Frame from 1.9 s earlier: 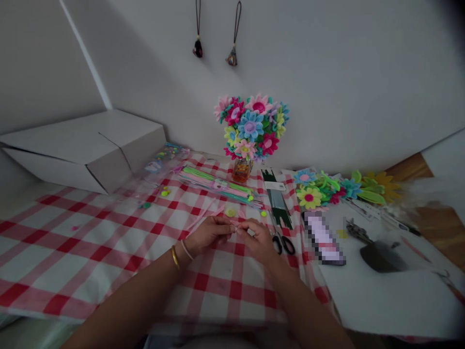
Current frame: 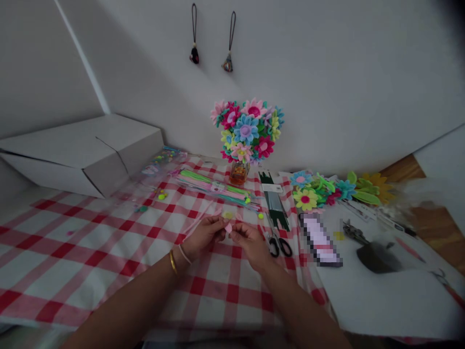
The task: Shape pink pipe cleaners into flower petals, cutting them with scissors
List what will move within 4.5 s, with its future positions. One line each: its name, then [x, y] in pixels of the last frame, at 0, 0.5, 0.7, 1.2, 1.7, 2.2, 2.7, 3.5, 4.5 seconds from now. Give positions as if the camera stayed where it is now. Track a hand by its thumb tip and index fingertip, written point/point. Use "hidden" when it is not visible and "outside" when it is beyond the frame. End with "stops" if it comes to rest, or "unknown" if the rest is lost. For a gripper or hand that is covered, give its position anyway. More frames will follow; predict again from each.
pink pipe cleaner petal: [228, 228] [231, 224] [232, 224] [234, 228] [234, 229] [236, 227] [237, 232] [238, 229] [238, 224]
left hand: [228, 220]/[227, 229] [232, 227]/[232, 228] [233, 228]/[234, 230] [233, 233]/[234, 233] [233, 233]/[233, 235] [234, 234]/[233, 236] [235, 239]/[234, 242] [236, 235]/[235, 238] [237, 232]/[235, 235]
right hand: [231, 233]/[230, 232] [233, 231]/[231, 228] [238, 226]/[235, 224] [239, 226]/[236, 226] [237, 225]/[236, 231] [237, 227]/[236, 234] [239, 226]/[239, 236] [241, 225]/[239, 231] [241, 225]/[236, 229]

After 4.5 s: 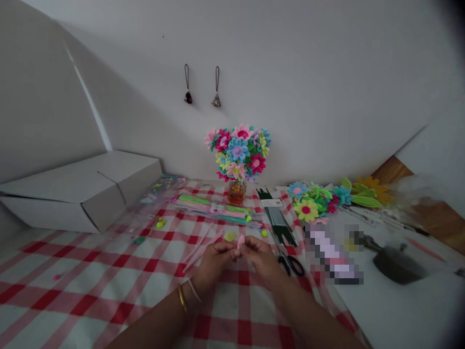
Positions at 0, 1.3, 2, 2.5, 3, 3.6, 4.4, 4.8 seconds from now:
pink pipe cleaner petal: [240, 242] [232, 244] [246, 232] [244, 243] [248, 253] stops
straight pink pipe cleaner piece: hidden [201, 245] [201, 245] [213, 241] [208, 243] [220, 251] [231, 258] [221, 275]
left hand: [241, 251]/[239, 256] [236, 247]/[236, 250] [206, 225]/[207, 226] [209, 236]/[210, 240] [205, 247]/[202, 249] [224, 251]/[218, 254] [231, 261]/[229, 265] [228, 242]/[227, 249]
right hand: [243, 242]/[239, 248] [238, 249]/[236, 251] [252, 236]/[250, 237] [250, 239]/[246, 240] [251, 238]/[247, 240] [248, 238]/[245, 238] [235, 260]/[234, 262] [260, 218]/[259, 220]

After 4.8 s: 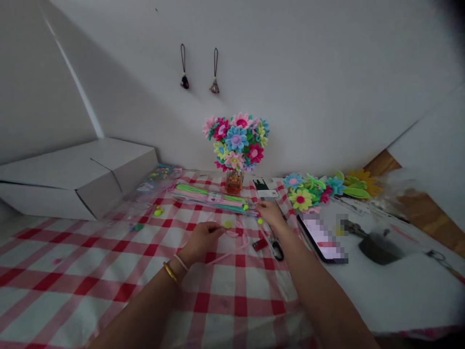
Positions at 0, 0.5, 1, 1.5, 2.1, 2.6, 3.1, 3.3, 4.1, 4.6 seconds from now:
pack of colorful pipe cleaners: [211, 198] [211, 198] [207, 195] [200, 204] [201, 209] [190, 209] [194, 212] [193, 211] [170, 195] [174, 197]
handful of yellow pom-poms: [245, 207] [243, 208] [240, 210] [237, 212] [240, 226] [234, 211] [235, 210] [233, 210] [228, 233] [229, 235]
left hand: [225, 228]/[225, 234] [226, 228]/[229, 227] [225, 224]/[225, 221] [203, 206]/[207, 203] [208, 210]/[208, 204] [203, 209]/[198, 204] stops
right hand: [256, 206]/[255, 209] [243, 206]/[244, 207] [240, 198]/[241, 200] [234, 234]/[239, 225] [246, 226]/[245, 221] [253, 224]/[257, 223] [240, 225]/[245, 216] [251, 220]/[249, 215] [238, 223]/[235, 223] [234, 232]/[233, 227]

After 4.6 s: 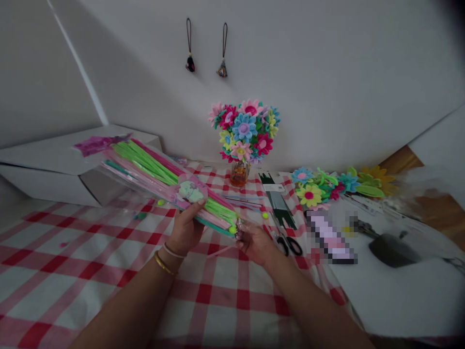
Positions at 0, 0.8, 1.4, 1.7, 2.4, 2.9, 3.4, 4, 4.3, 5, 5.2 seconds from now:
pack of colorful pipe cleaners: [177, 186] [175, 187] [182, 196] [184, 197] [161, 199] [195, 206] [212, 218] [238, 236] stops
clear plastic bag of pom-poms: [143, 176] [143, 176] [143, 176] [143, 176] [143, 176] [143, 176] [143, 176] [134, 181] [151, 166] [186, 189] [183, 192]
handful of yellow pom-poms: [233, 229] [245, 225] [251, 223] [244, 227] [263, 213] [255, 197] [256, 195] [258, 220] [251, 218] [249, 217] [253, 212]
yellow pom-pom: [265, 215] [265, 215] [265, 215] [265, 215] [263, 214] [258, 199] [256, 194] [263, 223] [257, 220] [254, 220] [256, 215]
right hand: [239, 225]/[238, 220] [236, 232]/[236, 221] [239, 226]/[241, 222] [244, 219]/[239, 216] [262, 214]/[262, 215] [253, 193]/[254, 194] [254, 184]/[254, 191] [252, 211]/[254, 213] [247, 208]/[244, 209] [242, 207]/[240, 208] [248, 199]/[246, 202]

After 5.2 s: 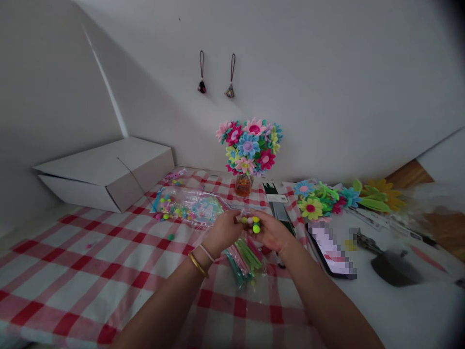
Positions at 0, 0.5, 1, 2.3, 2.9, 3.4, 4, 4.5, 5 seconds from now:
clear plastic bag of pom-poms: [193, 207] [192, 202] [200, 194] [184, 191] [199, 207] [197, 207] [185, 204] [186, 209] [187, 205]
yellow pom-pom: [256, 229] [199, 297] hidden hidden hidden hidden hidden hidden hidden
left hand: [242, 224]/[246, 222] [248, 207]/[252, 207] [249, 196]/[252, 193] [210, 189]/[212, 189] [241, 226]/[242, 225] [237, 224]/[237, 224] [217, 203]/[219, 201] [226, 216]/[225, 221] [238, 208]/[236, 214]
right hand: [249, 213]/[248, 216] [246, 212]/[241, 210] [247, 202]/[241, 194] [278, 281]/[278, 286] [268, 272]/[263, 276] [273, 277]/[269, 279] [185, 312]/[182, 307] [228, 224]/[223, 224] [230, 231]/[231, 218]

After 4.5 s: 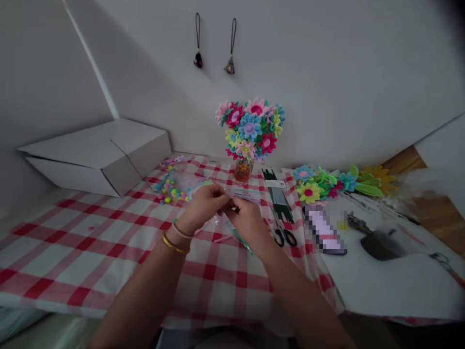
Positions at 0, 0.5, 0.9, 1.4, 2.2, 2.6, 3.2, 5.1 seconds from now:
pack of colorful pipe cleaners: [238, 233] [238, 233] [238, 233] [238, 233] [238, 233] [238, 233] [238, 233] [213, 183]
clear plastic bag of pom-poms: [189, 189] [191, 184] [220, 188] [223, 183] [183, 181] [176, 178] [162, 172] [162, 172]
yellow pom-pom: [168, 200] [168, 200] [168, 200] [168, 200] [168, 200] [168, 200] [163, 212] [157, 205]
left hand: [228, 198]/[228, 202] [241, 188]/[239, 194] [244, 232]/[242, 239] [247, 196]/[253, 195] [202, 218]/[204, 199] [176, 209]/[186, 205] [164, 219]/[161, 220] [219, 193]/[216, 189]
right hand: [230, 205]/[225, 205] [233, 211]/[234, 199] [284, 168]/[282, 168] [275, 202]/[274, 190] [248, 259]/[242, 252] [258, 255]/[251, 251] [260, 252]/[254, 248] unknown

